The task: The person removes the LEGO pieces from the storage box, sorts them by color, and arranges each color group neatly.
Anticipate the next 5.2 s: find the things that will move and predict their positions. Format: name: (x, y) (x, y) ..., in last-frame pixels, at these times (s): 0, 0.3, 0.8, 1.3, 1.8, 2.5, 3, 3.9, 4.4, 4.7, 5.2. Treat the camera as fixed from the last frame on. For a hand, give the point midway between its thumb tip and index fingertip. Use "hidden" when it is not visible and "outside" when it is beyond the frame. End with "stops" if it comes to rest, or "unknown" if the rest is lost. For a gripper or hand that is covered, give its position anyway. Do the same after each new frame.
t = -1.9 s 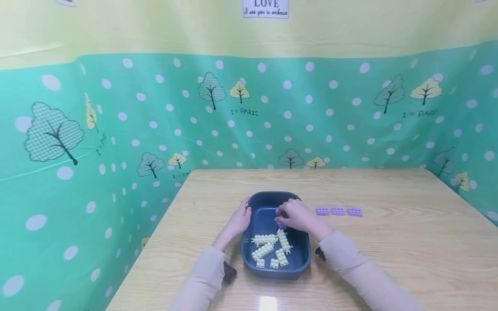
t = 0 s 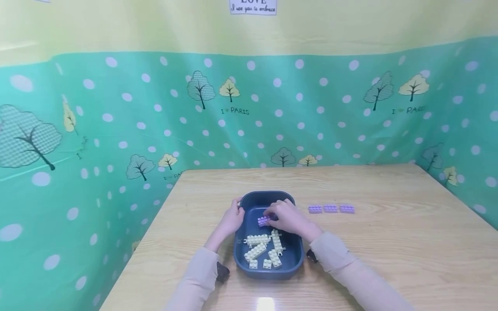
long purple LEGO brick: (264, 221) (262, 217) (275, 204) (311, 195) (337, 193) (363, 199) (367, 203) (365, 209) stops
right hand: (262, 222) (261, 219) (275, 205) (312, 196) (339, 193) (367, 199) (370, 204) (366, 211) (367, 213) (365, 211) (364, 205)

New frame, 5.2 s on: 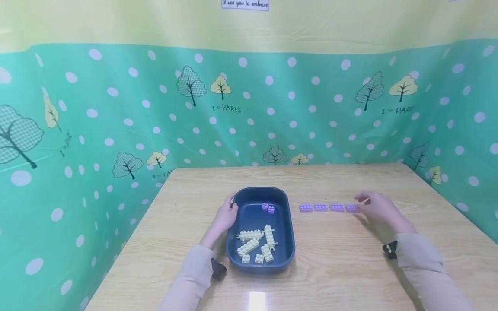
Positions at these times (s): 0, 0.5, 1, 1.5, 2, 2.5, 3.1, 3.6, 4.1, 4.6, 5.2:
right hand: (354, 204) (337, 193) (310, 190) (285, 191) (265, 199) (259, 203) (261, 207) (260, 211) (259, 214) (259, 218) (254, 210)

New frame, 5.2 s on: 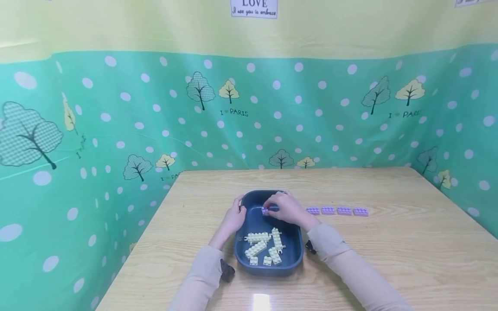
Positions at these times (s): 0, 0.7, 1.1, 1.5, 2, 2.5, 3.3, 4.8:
small square purple LEGO brick: (265, 211) (268, 207) (275, 205) (288, 202) (307, 197) (322, 195) (350, 197) (375, 205)
right hand: (262, 212) (265, 209) (274, 206) (286, 204) (304, 198) (321, 196) (350, 197) (374, 205)

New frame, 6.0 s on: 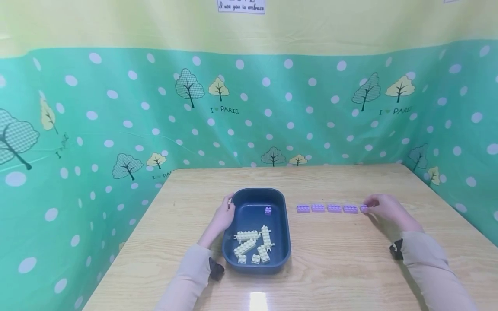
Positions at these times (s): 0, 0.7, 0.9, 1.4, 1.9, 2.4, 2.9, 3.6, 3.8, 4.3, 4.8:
right hand: (363, 210) (363, 211) (363, 209) (357, 199) (344, 192) (321, 190) (300, 191) (272, 198) (266, 201) (259, 210) (262, 212)

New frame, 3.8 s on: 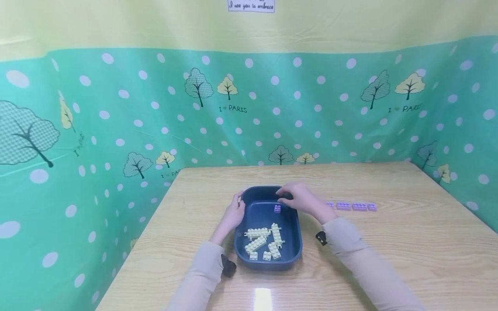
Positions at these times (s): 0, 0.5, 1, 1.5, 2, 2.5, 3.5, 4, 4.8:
small square purple LEGO brick: (277, 208) (277, 208) (276, 207) (274, 209) (272, 211) (271, 213) (267, 205) (274, 200) (299, 192)
right hand: (276, 199) (268, 208) (271, 210) (269, 212) (268, 213) (268, 215) (264, 207) (272, 201) (297, 194)

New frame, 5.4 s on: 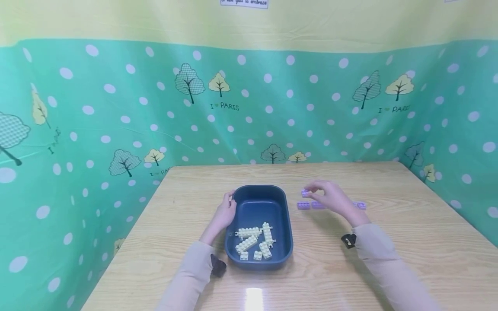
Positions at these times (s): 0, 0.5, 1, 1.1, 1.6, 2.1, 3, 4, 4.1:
small square purple LEGO brick: (305, 192) (323, 192) (342, 193) (347, 193) (362, 193) (374, 198) (374, 205) stops
right hand: (304, 193) (323, 192) (343, 194) (347, 194) (363, 194) (375, 198) (372, 207) (375, 203) (375, 201)

